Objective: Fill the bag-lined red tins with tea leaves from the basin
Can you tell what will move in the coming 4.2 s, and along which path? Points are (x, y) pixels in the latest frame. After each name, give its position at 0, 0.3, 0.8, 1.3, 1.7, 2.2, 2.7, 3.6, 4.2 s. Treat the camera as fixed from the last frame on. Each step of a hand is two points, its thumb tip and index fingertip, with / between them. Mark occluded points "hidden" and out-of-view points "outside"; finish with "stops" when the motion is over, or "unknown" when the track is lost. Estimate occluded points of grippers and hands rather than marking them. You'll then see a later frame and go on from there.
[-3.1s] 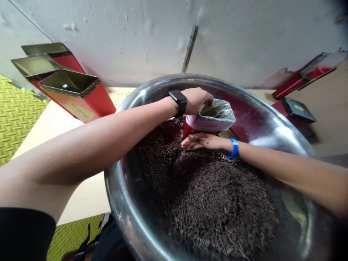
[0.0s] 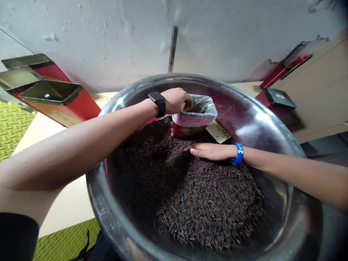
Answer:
handful of dark tea leaves: hidden (189, 184) (204, 109) hidden hidden hidden hidden hidden hidden
small clump of tea leaves: hidden hidden hidden hidden hidden hidden (192, 142) (206, 102) (206, 103)
left hand: (184, 105)/(192, 109) (184, 104)/(191, 108) (186, 99)/(189, 99) (189, 98)/(193, 96) (190, 98)/(194, 95) (189, 98)/(194, 96) (189, 97)/(193, 96) (204, 105)/(203, 103) (204, 103)/(204, 104)
right hand: (191, 152)/(186, 156) (195, 204)/(175, 182) (193, 119)/(191, 120) (204, 122)/(203, 128) (203, 150)/(197, 144) (194, 145)/(185, 142) (193, 144)/(192, 147) (211, 105)/(203, 103) (211, 105)/(207, 108)

